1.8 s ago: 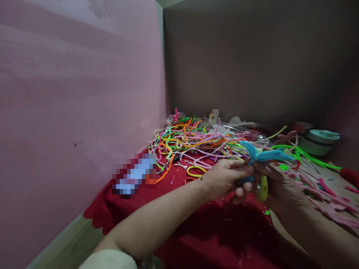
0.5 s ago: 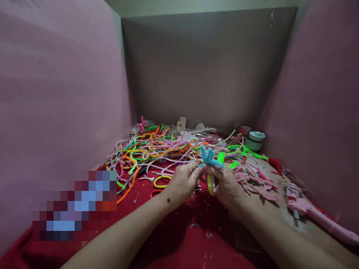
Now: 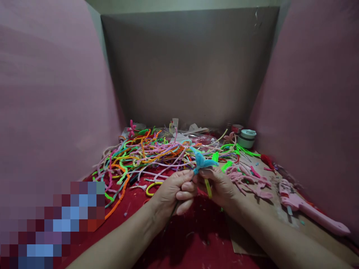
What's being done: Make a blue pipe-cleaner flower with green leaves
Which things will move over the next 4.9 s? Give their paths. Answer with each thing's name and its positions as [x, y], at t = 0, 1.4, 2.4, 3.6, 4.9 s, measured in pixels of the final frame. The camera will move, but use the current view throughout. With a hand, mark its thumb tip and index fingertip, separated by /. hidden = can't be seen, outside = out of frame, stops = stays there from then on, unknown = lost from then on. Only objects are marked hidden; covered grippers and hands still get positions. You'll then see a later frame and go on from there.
left hand: [197, 175]/[196, 180] [197, 176]/[196, 179] [200, 182]/[196, 182] [198, 178]/[197, 184] [190, 173]/[192, 178]
right hand: [200, 173]/[200, 174] [197, 170]/[199, 169] [198, 170]/[199, 165] [201, 178]/[201, 180] [196, 170]/[196, 169]

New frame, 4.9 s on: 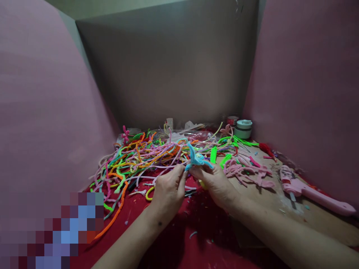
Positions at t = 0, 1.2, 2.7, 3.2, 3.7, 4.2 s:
blue pipe-cleaner flower: [196, 160] [196, 161] [198, 171] [199, 169] [202, 165] [201, 166]
left hand: [186, 173]/[189, 178] [190, 176]/[189, 184] [202, 188]/[205, 207] [192, 185]/[200, 177] [202, 193]/[208, 180] [203, 212]/[217, 191]
right hand: [191, 169]/[190, 168] [192, 172]/[192, 168] [197, 181]/[197, 188] [201, 173]/[203, 184] [202, 173]/[204, 182] [201, 176]/[200, 181]

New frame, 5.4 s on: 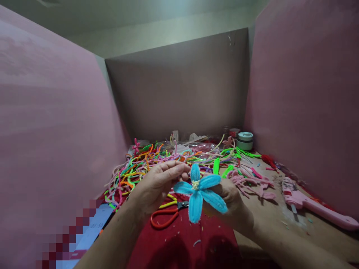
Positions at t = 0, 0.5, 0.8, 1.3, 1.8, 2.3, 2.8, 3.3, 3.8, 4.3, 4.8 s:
blue pipe-cleaner flower: [197, 191] [194, 199] [191, 206] [197, 189] [198, 182] [203, 171] [200, 169] stops
left hand: [189, 168]/[190, 174] [196, 171]/[195, 172] [208, 187]/[199, 190] [195, 183]/[186, 183] [184, 181]/[179, 184] [205, 184]/[202, 180] [198, 182]/[201, 186] [197, 176]/[197, 184] [200, 184]/[200, 190] [194, 184]/[195, 191] [196, 182]/[197, 186]
right hand: [198, 200]/[195, 204] [196, 205]/[193, 213] [196, 207]/[202, 221] [198, 195]/[198, 208] [196, 185]/[209, 202] [202, 174]/[202, 180] [195, 179]/[196, 180] [201, 177]/[201, 177] [200, 179]/[201, 178] [194, 185]/[192, 178] [199, 180]/[198, 181]

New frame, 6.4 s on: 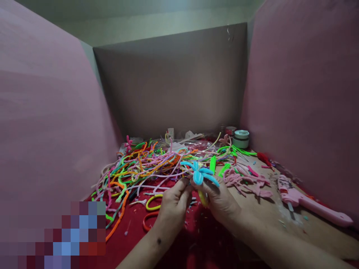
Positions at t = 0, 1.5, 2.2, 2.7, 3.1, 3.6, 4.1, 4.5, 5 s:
blue pipe-cleaner flower: [199, 174] [197, 187] [198, 181] [201, 171] [198, 171] [196, 168] [196, 170] [196, 170] [196, 175]
left hand: [195, 187]/[194, 195] [175, 181]/[182, 205] [168, 172]/[180, 191] [194, 191]/[196, 196] [194, 189]/[193, 201] [193, 186]/[190, 195] [192, 191]/[193, 199] [195, 186]/[199, 191] [193, 190]/[194, 198]
right hand: [194, 181]/[194, 179] [194, 192]/[193, 206] [194, 184]/[198, 199] [195, 178]/[192, 177] [194, 179]/[192, 183] [190, 187]/[196, 191] [196, 184]/[193, 185] [195, 181]/[194, 178] [192, 185]/[193, 178]

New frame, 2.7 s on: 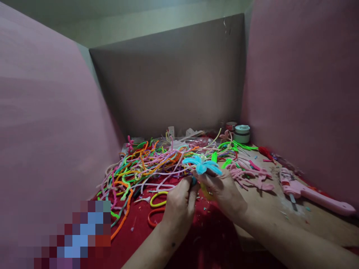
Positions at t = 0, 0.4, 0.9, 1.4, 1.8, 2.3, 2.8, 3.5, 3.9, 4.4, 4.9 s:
blue pipe-cleaner flower: [201, 167] [199, 167] [196, 164] [196, 166] [197, 166] [197, 171] [192, 166] [196, 167] [198, 169] [199, 172] [201, 170]
left hand: [196, 187]/[198, 191] [195, 185]/[195, 196] [194, 181]/[191, 190] [194, 186]/[195, 194] [197, 181]/[200, 186] [195, 185]/[196, 193] [191, 177]/[191, 187] [195, 183]/[195, 188] [194, 181]/[196, 188] [192, 185]/[194, 191] [194, 185]/[197, 187]
right hand: [196, 174]/[193, 173] [195, 174]/[193, 179] [192, 183]/[198, 186] [197, 180]/[194, 180] [196, 177]/[195, 174] [193, 181]/[194, 174] [193, 179]/[193, 177] [194, 175]/[194, 174] [192, 180]/[191, 178] [193, 182]/[196, 187] [194, 177]/[192, 173]

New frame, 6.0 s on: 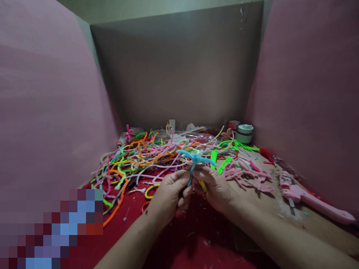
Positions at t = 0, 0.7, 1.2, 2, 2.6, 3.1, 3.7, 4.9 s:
blue pipe-cleaner flower: [196, 159] [193, 160] [195, 160] [196, 160] [199, 162] [200, 164] [190, 183] [191, 181]
left hand: [193, 175]/[193, 183] [191, 173]/[190, 180] [191, 173]/[191, 184] [192, 173]/[190, 183] [193, 182]/[193, 187] [195, 178]/[192, 189] [176, 174]/[178, 156] [175, 171]/[180, 170]

